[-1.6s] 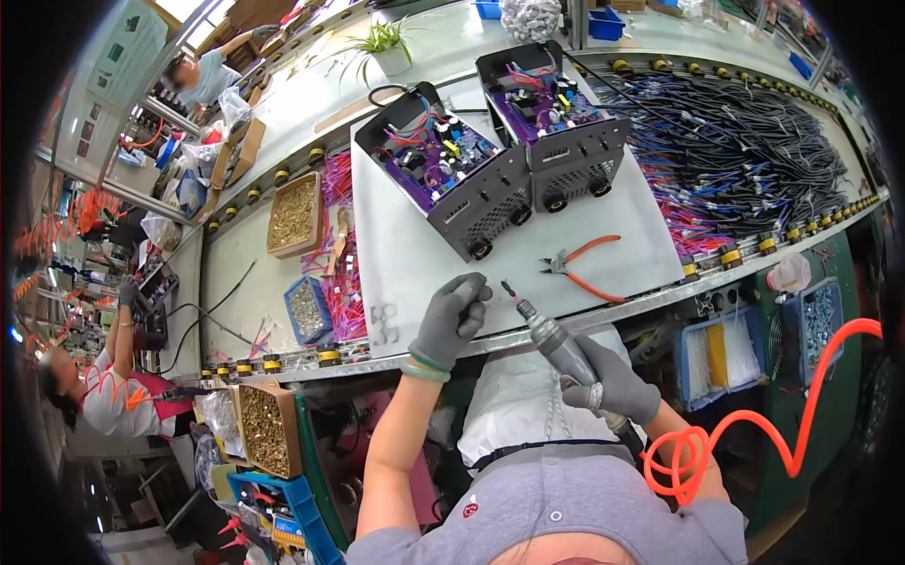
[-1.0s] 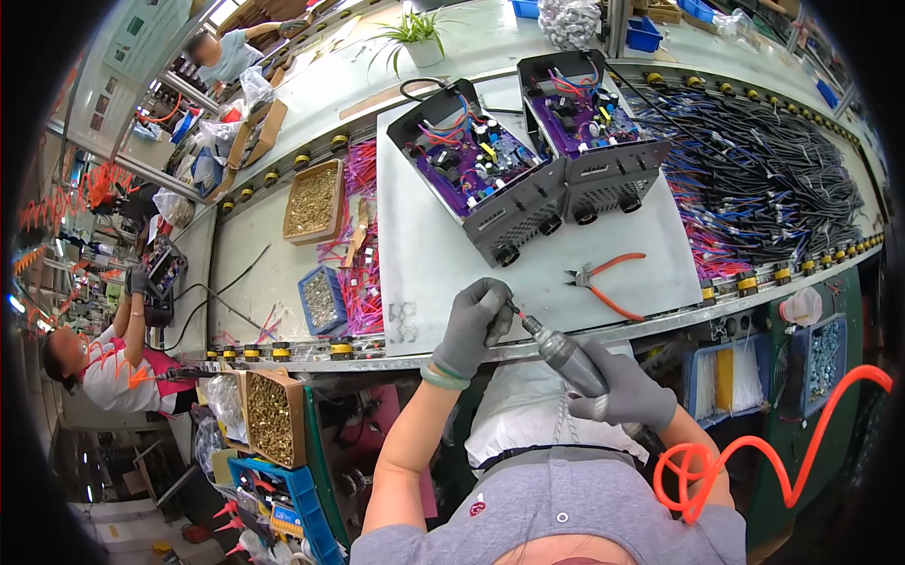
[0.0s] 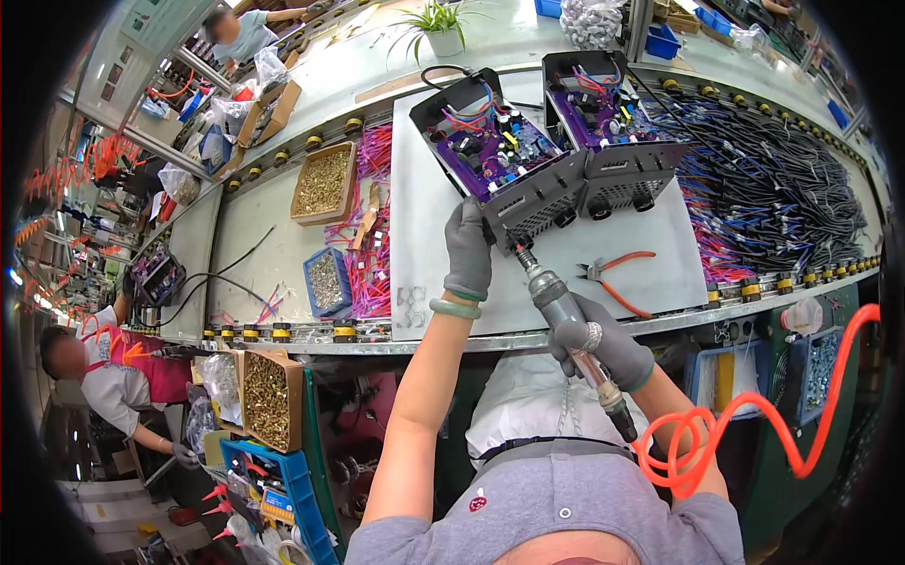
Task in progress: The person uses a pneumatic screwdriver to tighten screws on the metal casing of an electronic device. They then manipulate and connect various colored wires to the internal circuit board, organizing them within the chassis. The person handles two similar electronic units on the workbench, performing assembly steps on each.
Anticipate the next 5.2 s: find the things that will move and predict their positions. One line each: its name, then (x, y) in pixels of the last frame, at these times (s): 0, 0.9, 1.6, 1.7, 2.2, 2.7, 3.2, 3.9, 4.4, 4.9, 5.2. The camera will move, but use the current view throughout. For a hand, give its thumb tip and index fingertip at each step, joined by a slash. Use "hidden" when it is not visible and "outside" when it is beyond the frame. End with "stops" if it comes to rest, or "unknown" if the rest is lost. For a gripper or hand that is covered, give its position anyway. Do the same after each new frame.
pneumatic screwdriver: (573, 331) (570, 326) (565, 324) (570, 319) (593, 349) (578, 369) (581, 375) (588, 372) (572, 335) (566, 325) (568, 327)
left hand: (468, 196)/(488, 202) (463, 196)/(486, 210) (467, 197)/(491, 208) (467, 195)/(491, 207) (466, 213)/(487, 214) (488, 273)/(483, 269) (489, 276)/(504, 276) (488, 273)/(495, 286) (453, 212)/(482, 218) (467, 197)/(490, 201) (466, 197)/(490, 202)
right hand: (560, 332)/(549, 319) (559, 323)/(547, 320) (551, 313)/(540, 308) (556, 313)/(543, 303) (580, 356)/(573, 340) (566, 384)/(558, 357) (577, 395)/(553, 368) (586, 372)/(548, 373) (553, 345)/(550, 321) (546, 330)/(547, 315) (548, 329)/(547, 315)

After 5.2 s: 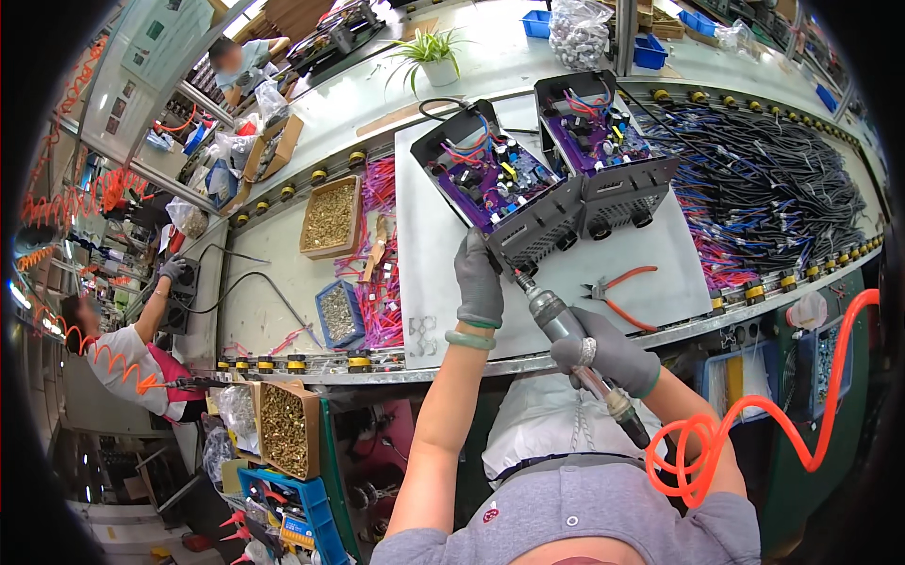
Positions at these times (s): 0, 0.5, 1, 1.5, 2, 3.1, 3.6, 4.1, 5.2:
pneumatic screwdriver: (574, 347) (565, 346) (604, 377) (621, 368) (609, 378) (602, 390) (605, 383) (594, 337) (613, 343)
black electronic unit with purple board: (496, 185) (496, 185) (451, 204) stops
left hand: (470, 227)/(493, 230) (472, 225)/(493, 230) (410, 246)/(430, 240) (512, 317)/(516, 313) (517, 310)/(538, 314) (507, 299)/(522, 303) (522, 297)/(534, 305) (511, 252)/(512, 253) (505, 206)/(487, 182)
right hand: (554, 350)/(553, 337) (544, 350)/(542, 336) (590, 379)/(586, 372) (611, 363)/(607, 365) (596, 387)/(588, 374) (595, 413)/(584, 387) (594, 395)/(575, 376) (576, 334)/(572, 321) (600, 339)/(585, 326)

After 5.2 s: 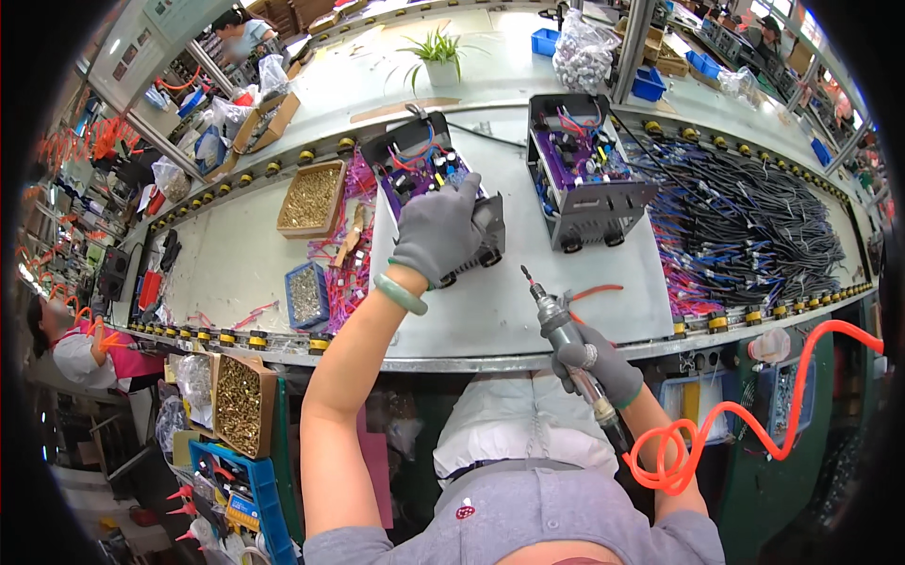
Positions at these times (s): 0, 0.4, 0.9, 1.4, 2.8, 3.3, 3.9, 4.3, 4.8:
pneumatic screwdriver: (574, 353) (559, 371) (546, 379) (546, 384) (562, 381) (555, 374) (551, 319) (555, 318) (589, 382)
left hand: (486, 208)/(472, 183) (422, 266)/(418, 255) (416, 285)/(412, 271) (420, 282)/(418, 277) (491, 283)/(499, 302) (488, 276)/(497, 289) (494, 196)/(474, 177) (498, 208)/(483, 205) (499, 271)/(507, 255)
right hand: (562, 347)/(548, 334) (543, 370)/(542, 368) (534, 390)/(534, 381) (534, 396)/(535, 387) (545, 407)/(543, 364) (535, 391)/(536, 357) (537, 310)/(534, 307) (540, 295)/(532, 301) (580, 387)/(566, 375)

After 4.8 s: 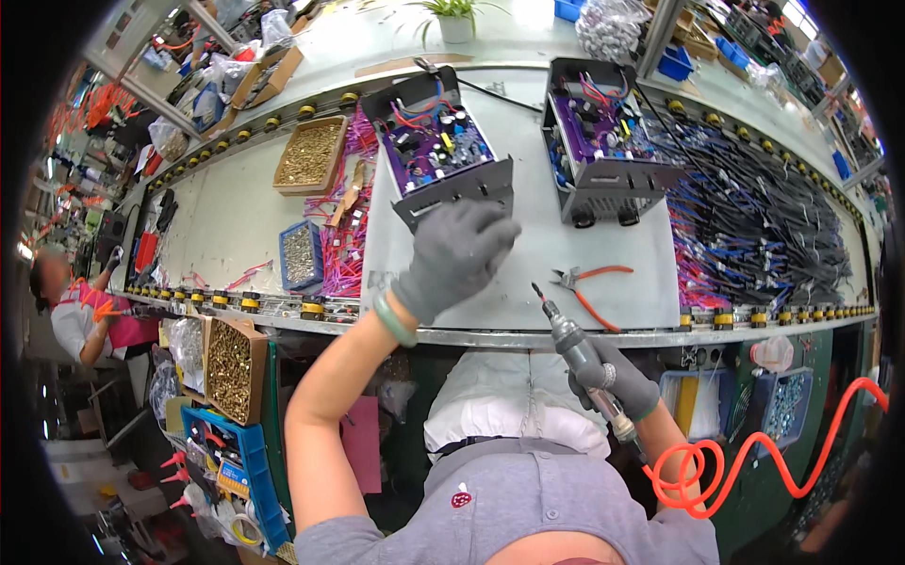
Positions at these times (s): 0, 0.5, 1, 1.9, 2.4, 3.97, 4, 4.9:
pneumatic screwdriver: (588, 367) (575, 384) (580, 386) (593, 386) (599, 375) (605, 310) (605, 310) (602, 322)
left hand: (503, 242)/(512, 227) (521, 302)/(525, 292) (523, 306)/(524, 303) (524, 265)/(532, 280) (552, 267)/(551, 282) (558, 147)/(573, 160) (558, 146)/(574, 159) (546, 161)/(560, 170)
right hand: (579, 373)/(565, 357) (561, 376)/(555, 375) (572, 379)/(563, 378) (594, 402)/(566, 368) (578, 400)/(583, 345) (607, 277)/(583, 275) (607, 276)/(582, 274) (597, 310)/(579, 291)

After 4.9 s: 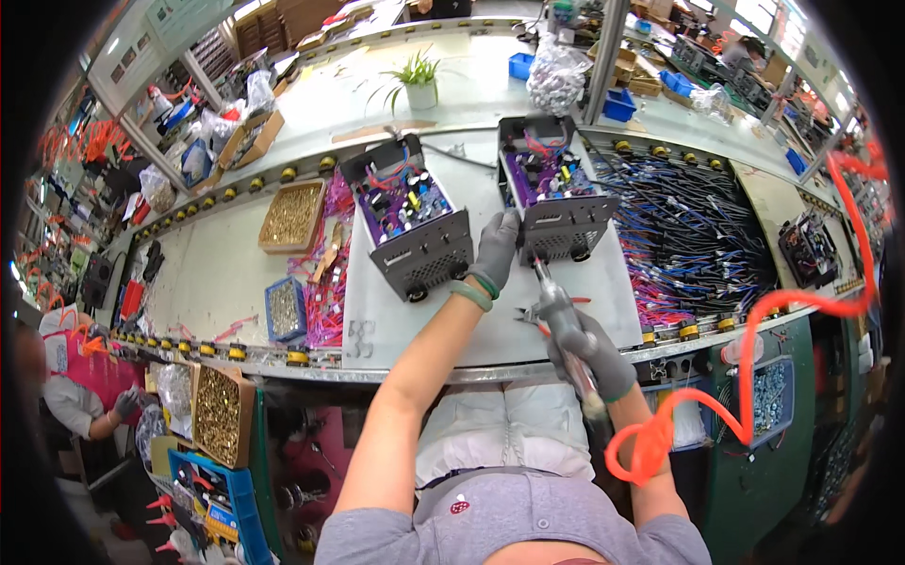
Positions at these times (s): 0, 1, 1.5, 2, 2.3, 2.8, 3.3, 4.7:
pneumatic screwdriver: (568, 346) (557, 409) (566, 394) (585, 393) (591, 378) (639, 323) (634, 319) (605, 398)
left hand: (512, 212)/(524, 220) (469, 310)/(476, 310) (520, 290)/(525, 313) (544, 285)/(541, 302) (554, 282)/(556, 298) (630, 213)/(609, 206) (629, 220)/(599, 222) (464, 348)/(463, 341)
right hand: (561, 334)/(546, 323) (542, 417)/(530, 390) (556, 409)/(547, 380) (576, 391)/(557, 369) (585, 383)/(571, 358) (628, 304)/(617, 306) (627, 306)/(617, 304) (603, 397)/(587, 384)

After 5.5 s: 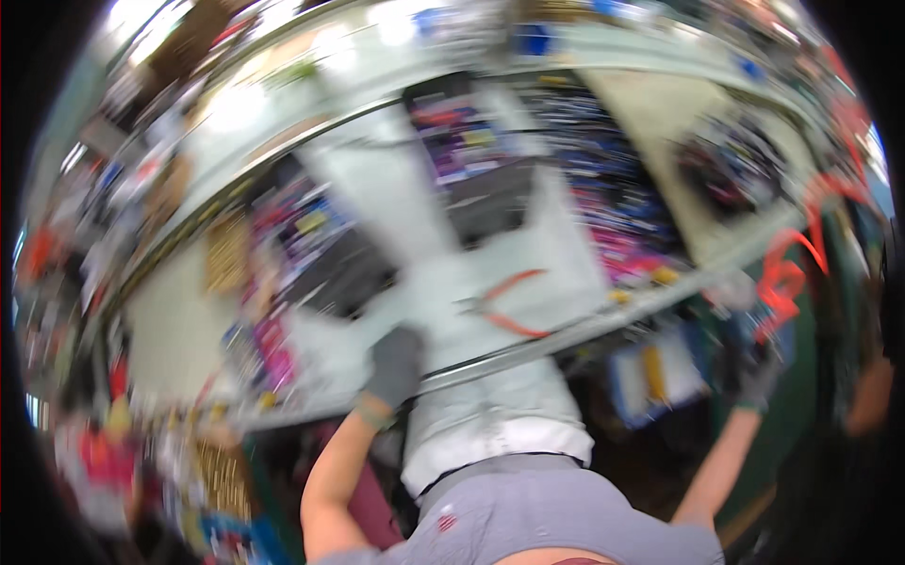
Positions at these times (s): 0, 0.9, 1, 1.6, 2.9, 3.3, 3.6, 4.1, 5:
pneumatic screwdriver: (744, 360) hidden hidden (751, 341) stops
red-handled cutting pliers: (502, 304) (509, 295) (508, 292) (537, 267) hidden hidden hidden (528, 319) (576, 268)
white pallet board: (431, 268) (431, 268) (431, 268) (402, 266) (94, 364) stops
beige pallet board: (700, 162) (700, 162) (700, 162) (700, 162) (679, 127) (662, 158) (586, 191) (454, 243) (454, 243)
open chassis with purple board and silver plate: (714, 169) (714, 169) (714, 169) (714, 169) (718, 170) (678, 182) (574, 183) (337, 264) (322, 302)
open chassis with capacitors and blue leads: (756, 155) (756, 155) (756, 155) (756, 155) hidden (734, 156) (667, 170) (488, 211) (488, 211)
left hand: (416, 358)/(420, 346) (320, 362)/(302, 349) (347, 378)/(332, 362) (342, 378)/(333, 369) (343, 373)/(335, 365) (343, 375)/(337, 367) (346, 355)/(332, 336) (290, 263)/(293, 242) (299, 351)/(291, 343)
right hand: (751, 335)/(760, 320) (495, 340)/(476, 297) (486, 318)/(480, 292) (519, 242)/(567, 223) (684, 188)/(688, 186) (620, 219)/(621, 208) (490, 321)/(478, 304) (497, 319)/(540, 277) (560, 227)/(583, 190)

